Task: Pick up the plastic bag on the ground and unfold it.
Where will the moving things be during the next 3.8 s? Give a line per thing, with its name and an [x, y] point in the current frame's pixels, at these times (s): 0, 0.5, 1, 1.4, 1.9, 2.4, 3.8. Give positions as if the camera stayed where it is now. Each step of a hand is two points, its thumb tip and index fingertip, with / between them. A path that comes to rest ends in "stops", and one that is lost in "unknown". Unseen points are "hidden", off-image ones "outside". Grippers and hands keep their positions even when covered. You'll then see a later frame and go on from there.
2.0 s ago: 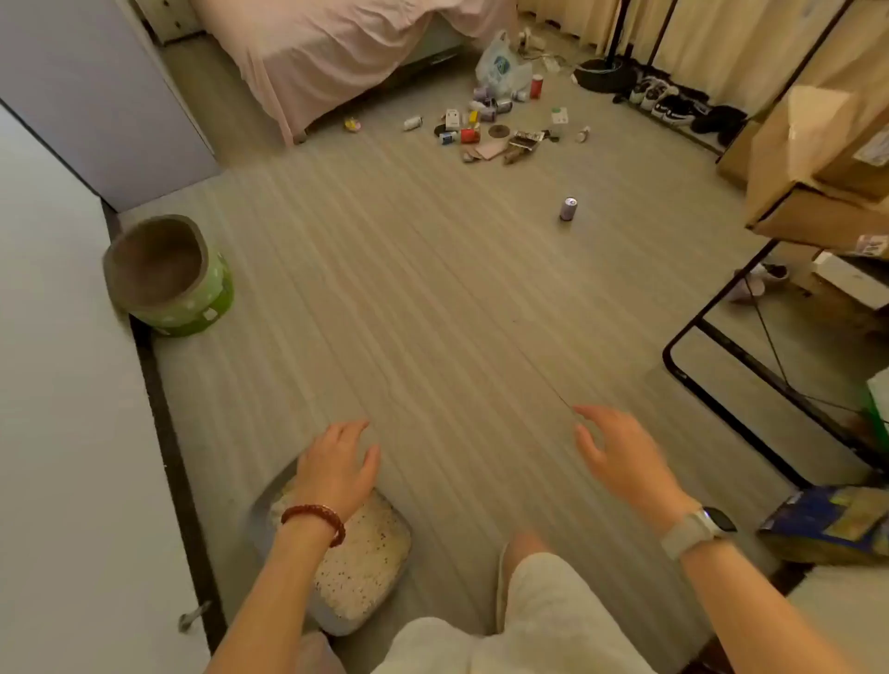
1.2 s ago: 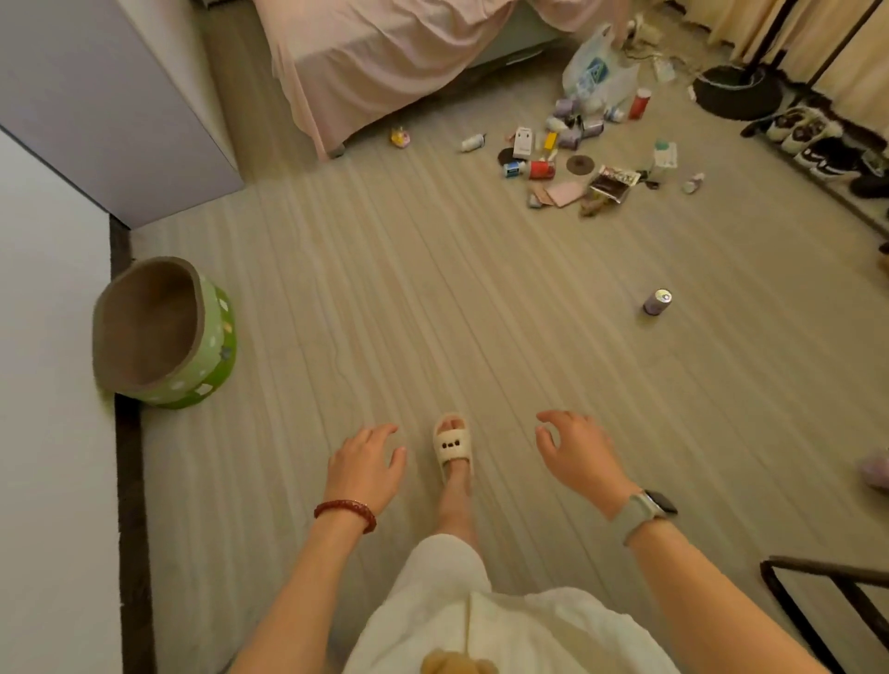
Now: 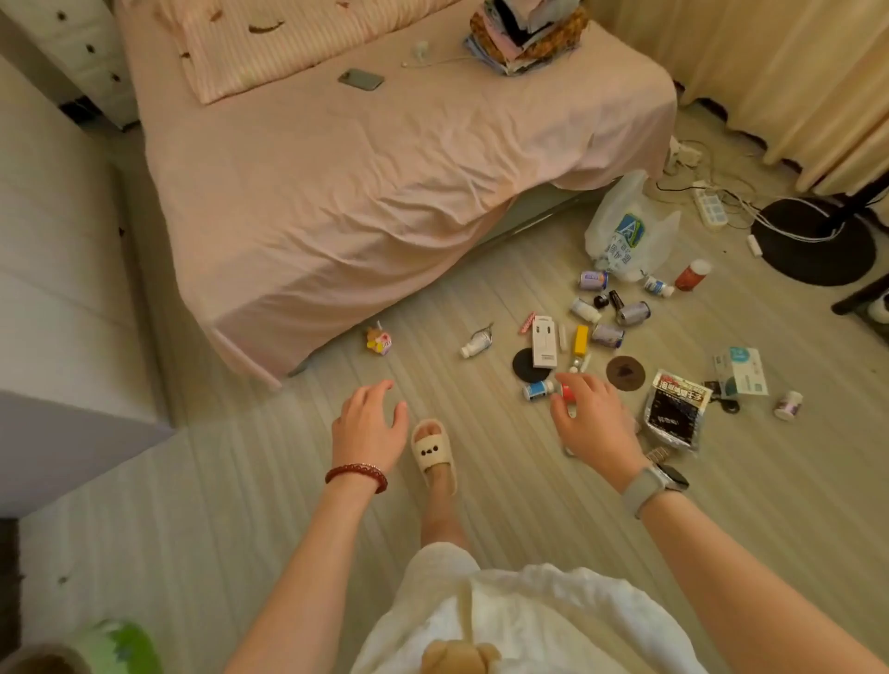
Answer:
white plastic bag with blue logo: [629, 232] [629, 232] [629, 232] [629, 232] [629, 232] [637, 225] [755, 261]
left hand: [400, 398]/[389, 378] [449, 193]/[449, 189] [574, 96]/[576, 95] [670, 74]/[671, 80] [663, 167]/[668, 170] [656, 206]/[648, 204] [812, 268]/[818, 258]
right hand: [555, 392]/[557, 371] [547, 225]/[556, 224] [650, 136]/[660, 143] [699, 124]/[706, 139] [680, 192]/[684, 202] [649, 239]/[651, 243] [772, 292]/[771, 297]

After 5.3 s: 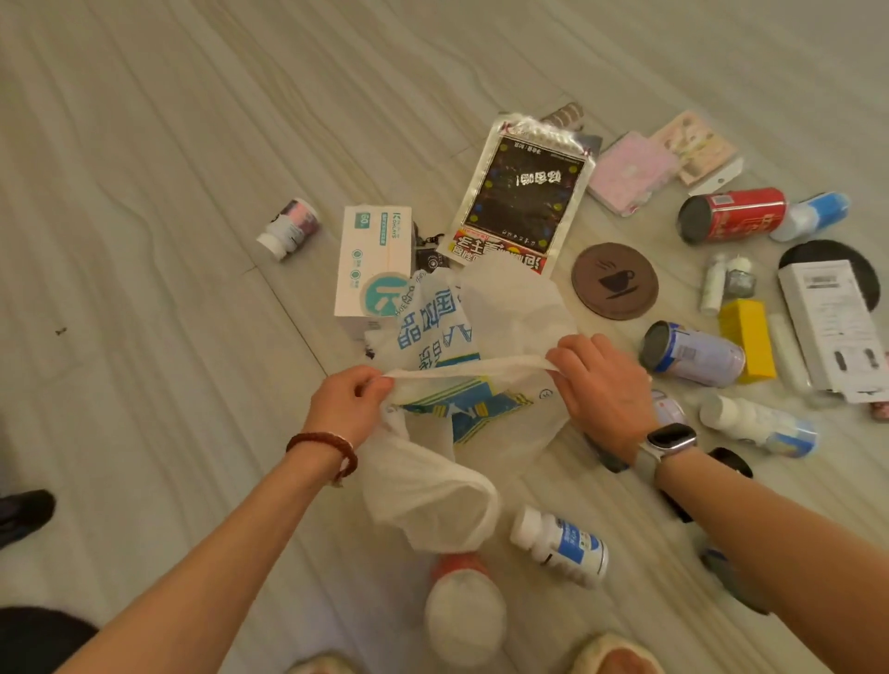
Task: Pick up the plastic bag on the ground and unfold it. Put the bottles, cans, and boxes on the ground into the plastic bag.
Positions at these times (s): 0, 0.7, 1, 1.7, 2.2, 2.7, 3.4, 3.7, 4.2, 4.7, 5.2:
white plastic bag with blue logo: [461, 396] [470, 424] [447, 417] [448, 404] [454, 404] [434, 405] [452, 423] [452, 423] [452, 423] [452, 423] [425, 402]
red canister with white lid: [464, 609] [464, 609] [464, 609] [464, 609] [464, 609] [464, 609] [476, 621] [464, 553] [424, 394] [407, 368] [407, 368]
white pill bottle with dark blue label: [560, 543] [560, 543] [560, 543] [560, 543] [560, 543] [560, 543] [546, 530] [554, 424] [472, 370] [466, 347] [466, 347]
lavender drink can: [658, 414] [658, 414] [658, 414] [658, 414] [658, 414] [658, 414] [658, 414] [658, 414] [658, 414] [658, 414] [574, 390]
left hand: [385, 376]/[392, 386] [408, 415]/[399, 395] [349, 353]/[370, 367] [427, 385]/[425, 331] [386, 336]/[383, 321] [430, 478]/[436, 381] outside/[522, 580] [467, 583]/[483, 509] [448, 414]/[439, 353] [497, 387]/[494, 344] [464, 459]/[470, 460]
right hand: [550, 367]/[554, 360] [553, 350]/[554, 340] [512, 413]/[504, 364] [499, 358]/[490, 342] [521, 433]/[518, 426] [475, 401]/[447, 348] [535, 552]/[526, 482] [530, 434]/[560, 384] [472, 394]/[473, 344] [572, 417]/[578, 349] [553, 399]/[592, 346]

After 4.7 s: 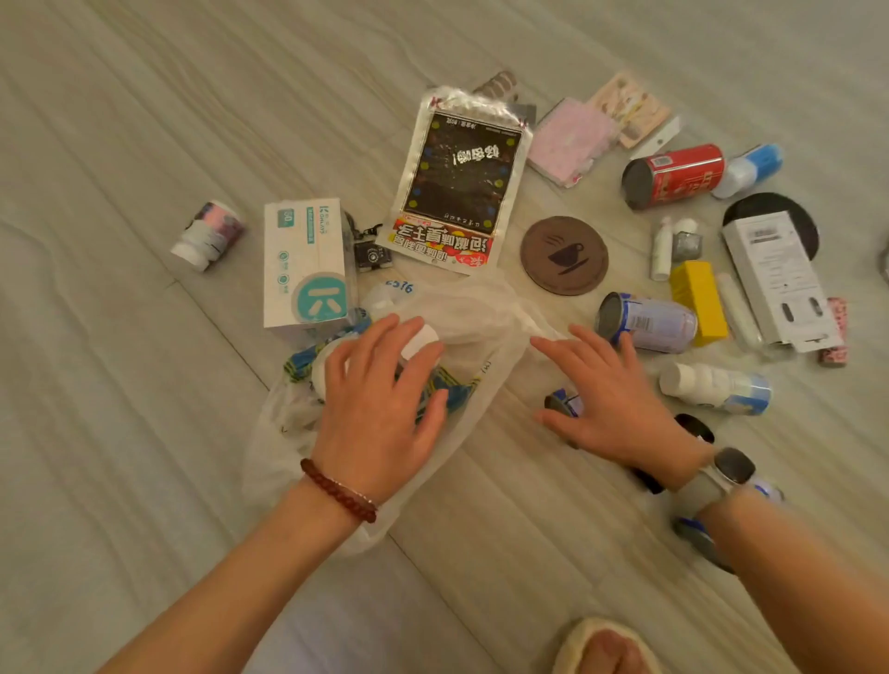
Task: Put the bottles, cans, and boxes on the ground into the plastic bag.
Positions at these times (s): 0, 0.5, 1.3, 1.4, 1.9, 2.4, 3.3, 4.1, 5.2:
white plastic bag with blue logo: [417, 382] [374, 408] [385, 399] [385, 399] [385, 399] [385, 399] [379, 431] [326, 457] [326, 457]
lavender drink can: [576, 409] [528, 382] [441, 383] stops
lavender drink can: [729, 525] [729, 525] [729, 525] [729, 525] [831, 517] [622, 468] [363, 459] [354, 448] [354, 448]
lavender drink can: [646, 322] [646, 322] [646, 322] [646, 322] [646, 322] [646, 322] [646, 322] [646, 322] [448, 350]
black cosmetic tube: [647, 479] [647, 479] [647, 479] [647, 479] [654, 458] [449, 446] [329, 463] stops
white and teal box: [306, 265] [306, 265] [306, 265] [306, 265] [306, 265] [306, 265] [306, 265] [306, 265] [214, 312]
left hand: [442, 387]/[435, 342] [424, 464]/[432, 463] [523, 456]/[521, 412] [560, 465]/[563, 422] [636, 467]/[631, 440] [439, 465]/[435, 424] [276, 414]/[267, 407] [263, 327]/[229, 304] [238, 330]/[134, 241]
right hand: [530, 406]/[529, 333] [505, 392]/[540, 331] [626, 461]/[634, 401] [668, 447]/[691, 394] [703, 502]/[765, 470] [526, 463]/[589, 352] [412, 470]/[395, 402] [452, 363]/[450, 313] [437, 366]/[456, 266]

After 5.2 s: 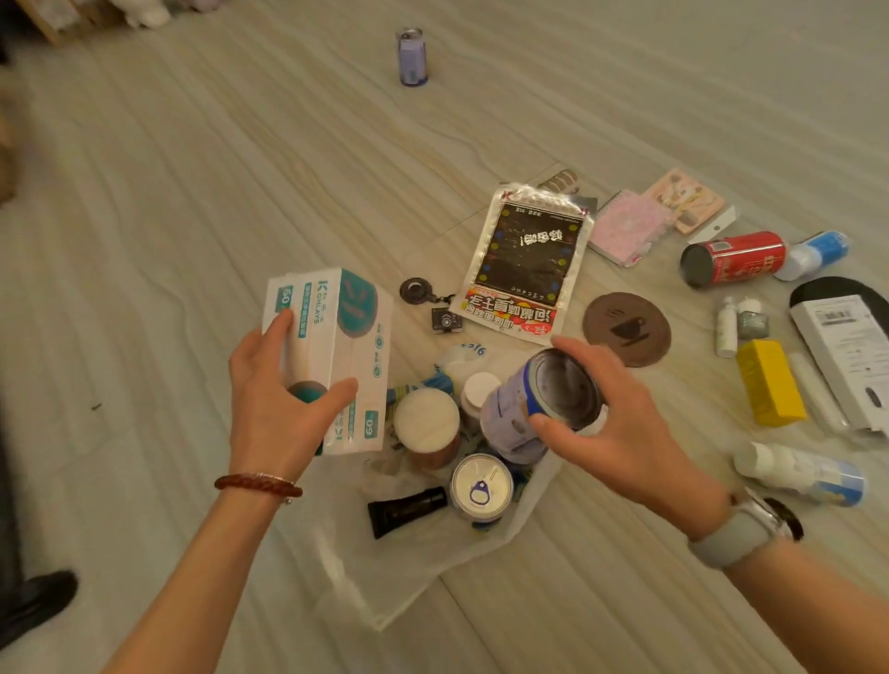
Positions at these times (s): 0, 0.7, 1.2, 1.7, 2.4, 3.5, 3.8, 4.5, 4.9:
white plastic bag with blue logo: [438, 493] [438, 493] [438, 493] [443, 480] [398, 459] [407, 402] [412, 377] stops
lavender drink can: [539, 404] [372, 468] [369, 459] [365, 445] stops
white and teal box: [328, 361] [262, 420] [426, 378] [500, 310] [359, 358] [368, 338] stops
small dark jar: [782, 520] [782, 520] hidden hidden hidden hidden hidden [770, 527] [664, 511]
white bottle with light blue label: [800, 474] [800, 474] [800, 474] [800, 474] [800, 474] [800, 474] [800, 474] [789, 481] [748, 462]
left hand: [350, 377]/[286, 302] [273, 439]/[196, 371] [423, 469]/[411, 353] [365, 400]/[360, 421] [271, 317]/[277, 318] [280, 306]/[280, 296] [519, 326]/[516, 285] [799, 556]/[764, 495] [682, 542]/[689, 490]
right hand: [526, 418]/[540, 334] [396, 526]/[375, 441] [411, 354]/[414, 329] [540, 307]/[557, 276] [389, 322]/[411, 277] [517, 282]/[517, 293] [638, 337]/[634, 299] [807, 506]/[806, 449] [745, 481]/[767, 433]

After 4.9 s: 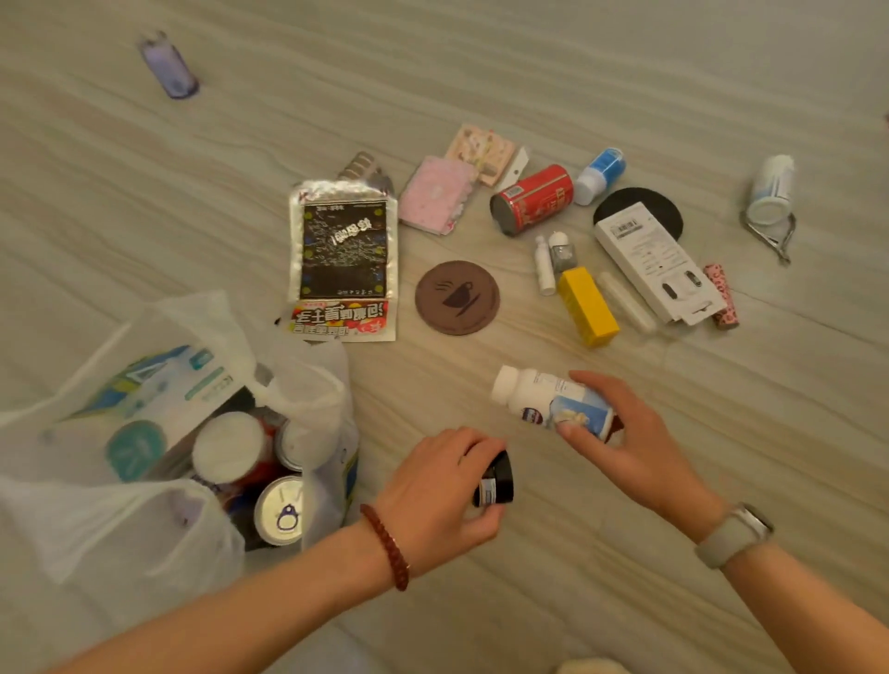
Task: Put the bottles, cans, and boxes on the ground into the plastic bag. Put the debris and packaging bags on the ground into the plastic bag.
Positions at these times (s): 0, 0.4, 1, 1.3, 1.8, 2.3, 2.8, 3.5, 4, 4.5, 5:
white plastic bag with blue logo: [187, 459] [187, 459] [187, 459] [187, 459] [187, 459] [187, 459] [187, 459] [187, 459] [264, 437] [268, 437] [245, 445]
small dark jar: [492, 478] [192, 440] [172, 462] [162, 472] [147, 488] stops
white bottle with light blue label: [554, 402] [272, 484] [251, 367] [261, 360] stops
round brown coaster: [457, 297] [457, 297] [457, 297] [457, 297] [457, 297] [462, 308] [441, 306] [198, 419] [197, 441] stops
small yellow box: [588, 306] [588, 306] [588, 306] [588, 306] [588, 306] [569, 306] [516, 271] [233, 375] [163, 432] [163, 426] [176, 416]
left hand: [505, 506]/[507, 450] [205, 462]/[168, 410] [178, 425]/[164, 401] [193, 360]/[203, 332] [441, 253]/[438, 223] [472, 309]/[423, 271] [434, 264]/[418, 248] [156, 432]/[117, 425] [47, 500]/[77, 519] [24, 520]/[30, 502] [285, 214]/[265, 198]
right hand: [555, 421]/[562, 369] [276, 521]/[269, 437] [271, 420]/[246, 365] [319, 383]/[298, 358] [580, 284]/[595, 251] [566, 347]/[584, 300] [505, 292]/[518, 245] [233, 391]/[224, 351] [168, 448]/[153, 421] [245, 421]/[194, 401] [447, 234]/[446, 216]

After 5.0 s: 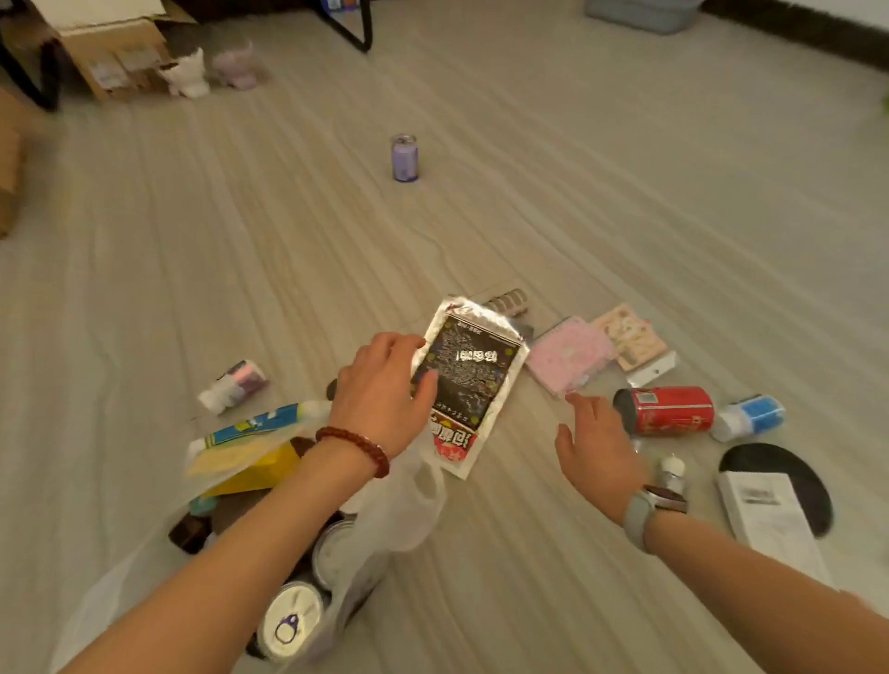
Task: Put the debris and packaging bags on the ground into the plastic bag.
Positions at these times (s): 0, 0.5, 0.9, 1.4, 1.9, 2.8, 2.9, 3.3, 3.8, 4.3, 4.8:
silver and black foil pouch: [467, 379] [456, 372] [466, 380] [394, 323] [67, 425] [202, 403] [200, 428] [237, 503] [230, 549] [289, 530] [199, 532]
slim white spray bottle: [627, 464] [622, 455] [603, 452] [537, 377] [347, 478] hidden hidden hidden hidden hidden [301, 468]
left hand: [432, 365]/[422, 337] [510, 428]/[462, 389] [479, 417]/[480, 410] [326, 287]/[324, 294] outside/[0, 406] [88, 396]/[91, 412] [124, 389]/[127, 408] [98, 357]/[103, 371] [195, 413]/[193, 424] [152, 629]/[69, 592] [32, 535]/[37, 578]
right hand: [561, 422]/[567, 399] [600, 467]/[629, 446] [596, 468]/[606, 438] [538, 391]/[531, 358] [342, 478]/[352, 460] [194, 532]/[230, 354] [181, 550]/[214, 350] [274, 423]/[266, 421] [276, 491]/[262, 483] [323, 481]/[313, 467] [207, 542]/[233, 527]

